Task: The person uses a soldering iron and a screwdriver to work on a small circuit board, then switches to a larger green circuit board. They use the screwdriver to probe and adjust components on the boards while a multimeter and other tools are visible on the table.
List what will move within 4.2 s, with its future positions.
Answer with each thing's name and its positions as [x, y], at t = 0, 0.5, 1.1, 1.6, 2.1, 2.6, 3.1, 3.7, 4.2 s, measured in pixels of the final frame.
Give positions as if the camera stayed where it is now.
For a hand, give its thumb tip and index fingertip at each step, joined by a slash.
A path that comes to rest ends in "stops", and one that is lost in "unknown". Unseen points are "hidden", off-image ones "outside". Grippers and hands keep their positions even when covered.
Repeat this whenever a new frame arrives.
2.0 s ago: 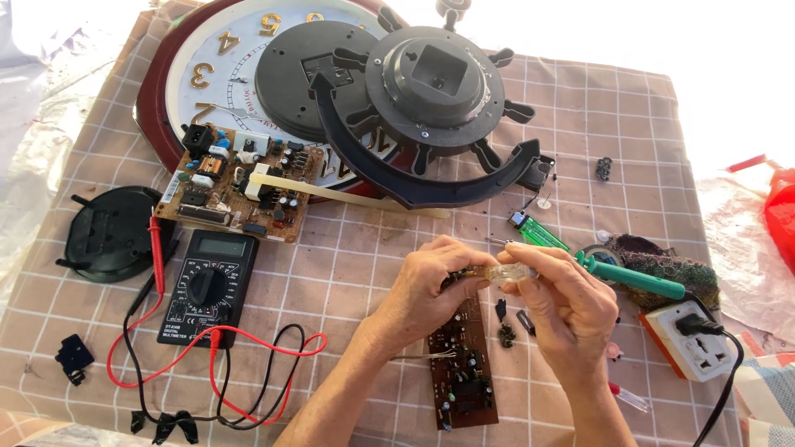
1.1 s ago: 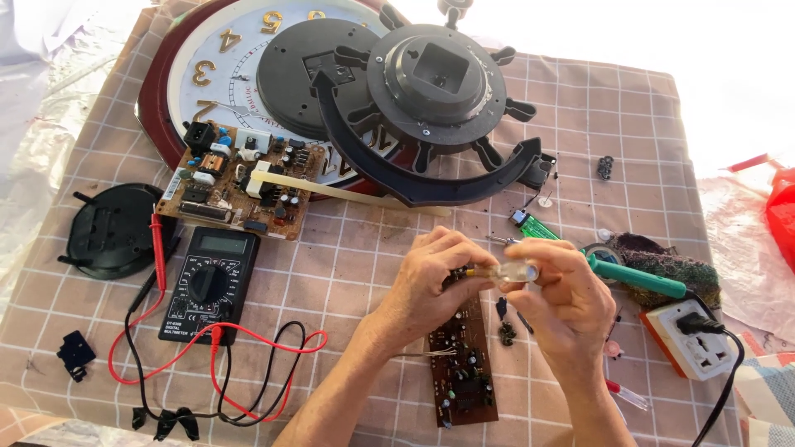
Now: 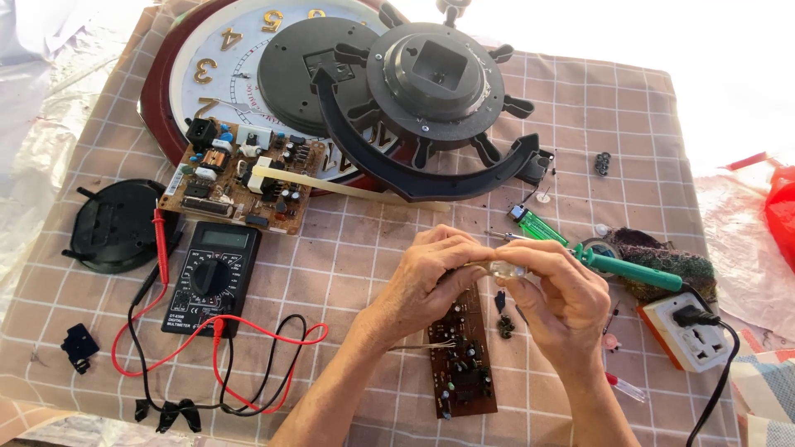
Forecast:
yellow and clear tester screwdriver: [501, 269] [507, 277] [576, 238] [495, 237] [483, 235] stops
long pale glue stick: [350, 190] [350, 190] [350, 190] [350, 190] [359, 205] [309, 242] [352, 269] [371, 267] [368, 269]
green-handled soldering iron: [586, 258] [586, 258] [586, 258] [586, 258] [578, 267] [597, 264] [606, 325] [583, 326] [573, 326]
left hand: [484, 276]/[497, 259] [487, 269]/[500, 254] [371, 282]/[390, 273] [313, 239]/[317, 220] [322, 203]/[327, 204] [317, 256]/[326, 235] [386, 287]/[390, 264] [406, 283]/[419, 266] [397, 285]/[417, 267]
right hand: [499, 282]/[505, 257] [481, 282]/[509, 268] [640, 230]/[637, 233] [509, 259]/[516, 253] [599, 294]/[603, 269] [638, 292]/[649, 269] [648, 364]/[661, 336] [622, 360]/[637, 337] [611, 362]/[625, 339]

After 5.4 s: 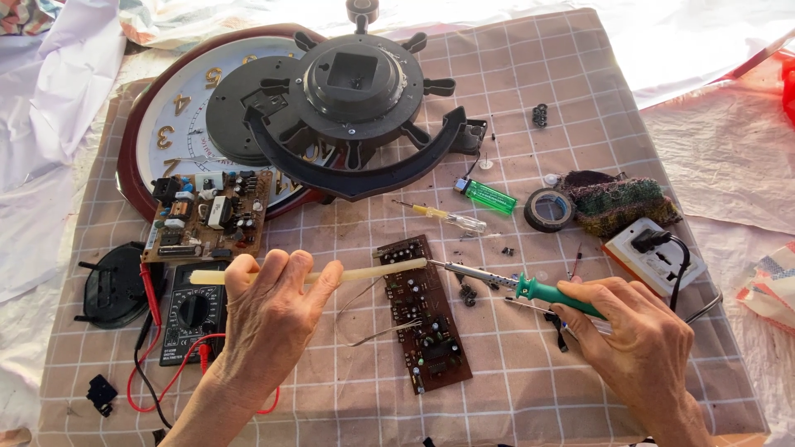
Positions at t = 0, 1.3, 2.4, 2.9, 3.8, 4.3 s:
long pale glue stick: [311, 276] [309, 279] [310, 281] [287, 251] [303, 275] [303, 275]
green-handled soldering iron: [524, 287] [521, 297] [521, 297] [541, 253] [534, 259] [534, 268]
left hand: [317, 286]/[336, 262] [317, 285]/[333, 264] [318, 287]/[335, 266] [291, 251]/[296, 231] outside/[419, 410] [412, 422]/[393, 362]
right hand: [558, 313]/[563, 287] [561, 321]/[562, 303] [559, 324]/[562, 300] [567, 278]/[583, 260] [563, 290]/[577, 267] [472, 369]/[476, 305]

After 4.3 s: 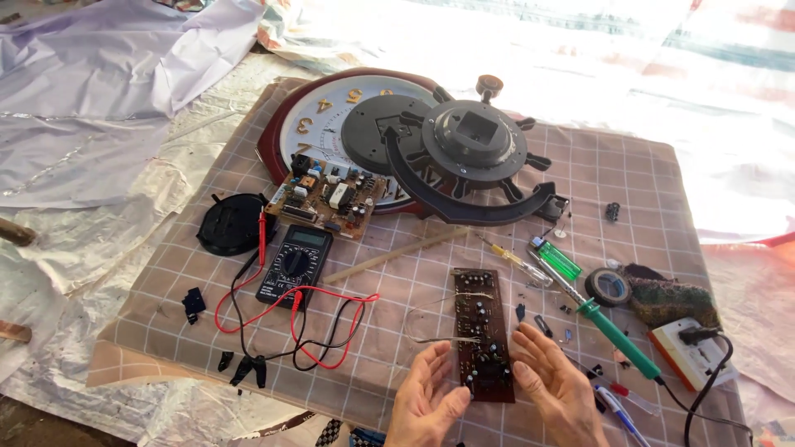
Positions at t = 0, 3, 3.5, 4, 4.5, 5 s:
small narrow brown circuit board: [482, 335] [347, 137] [354, 116] stops
large green and tan circuit board: [325, 199] [325, 199] [325, 199] [329, 199] [292, 190] [401, 255]
left hand: [465, 397]/[452, 347] [319, 158]/[331, 150] [285, 183]/[286, 190] [285, 191]/[289, 191] [216, 202]/[218, 194] [359, 329]/[358, 284]

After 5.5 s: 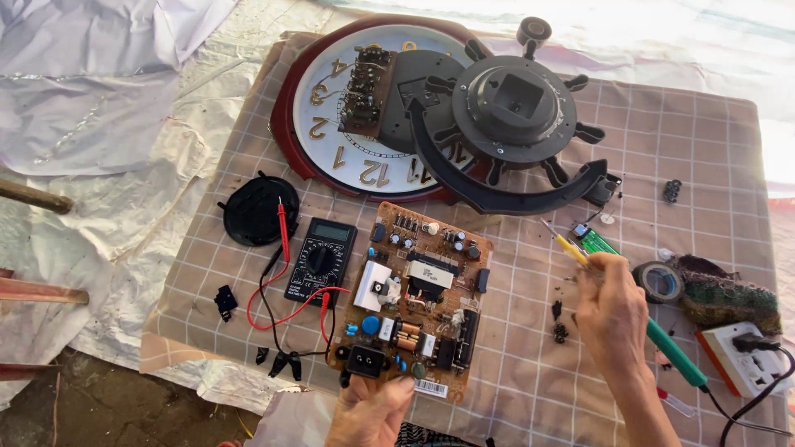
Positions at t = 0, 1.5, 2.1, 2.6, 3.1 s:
yellow and clear tester screwdriver: [575, 253] [501, 358] stops
large green and tan circuit board: [414, 304] [462, 311] [461, 317] hidden hidden
left hand: [402, 390]/[384, 358] [466, 398]/[458, 350] [467, 378]/[458, 357] unknown
right hand: [581, 272]/[593, 263] [507, 376]/[519, 370] [507, 383]/[510, 374] [504, 378]/[514, 368] [511, 383]/[520, 373]

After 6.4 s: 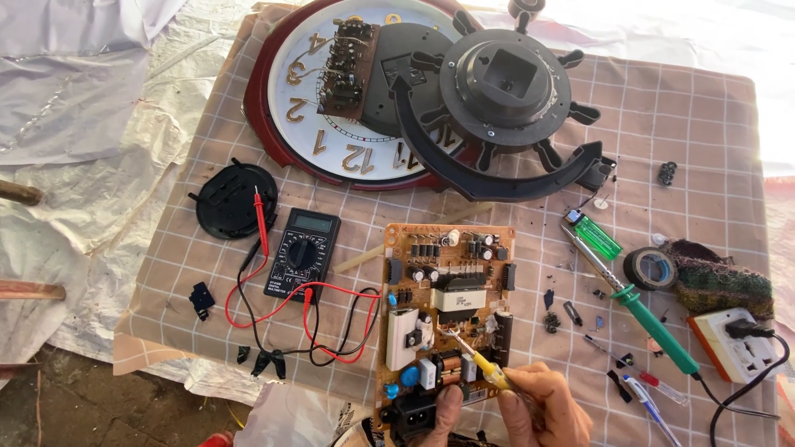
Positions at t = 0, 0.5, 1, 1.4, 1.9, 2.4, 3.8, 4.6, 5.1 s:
yellow and clear tester screwdriver: [492, 372] [491, 373] [494, 372] [527, 367] hidden hidden [531, 364] [553, 348] [567, 351]
large green and tan circuit board: hidden hidden hidden [427, 319] [508, 325] [513, 323] [484, 331] [496, 345] [488, 349]
right hand: [501, 388]/[512, 378] [502, 391]/[512, 381] [502, 386]/[514, 379] [529, 388]/[519, 365] [534, 369]/[526, 360] [550, 364]/[535, 336] [543, 383]/[551, 368] [558, 369]/[567, 344] [577, 372]/[588, 347]

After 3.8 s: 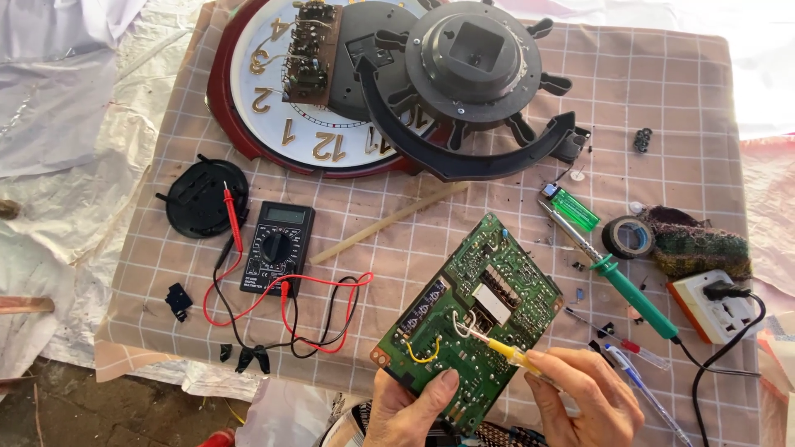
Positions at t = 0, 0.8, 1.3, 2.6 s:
yellow and clear tester screwdriver: [517, 356] [538, 339] [553, 340] [506, 367]
large green and tan circuit board: [470, 324] [480, 339] [472, 343] [481, 348]
left hand: [449, 384]/[441, 343] [454, 396]/[456, 355] [436, 388]/[448, 348] [454, 392]/[464, 360]
right hand: [529, 374]/[537, 359] [544, 360]/[552, 333] [564, 361]/[574, 336] [523, 386]/[525, 364]

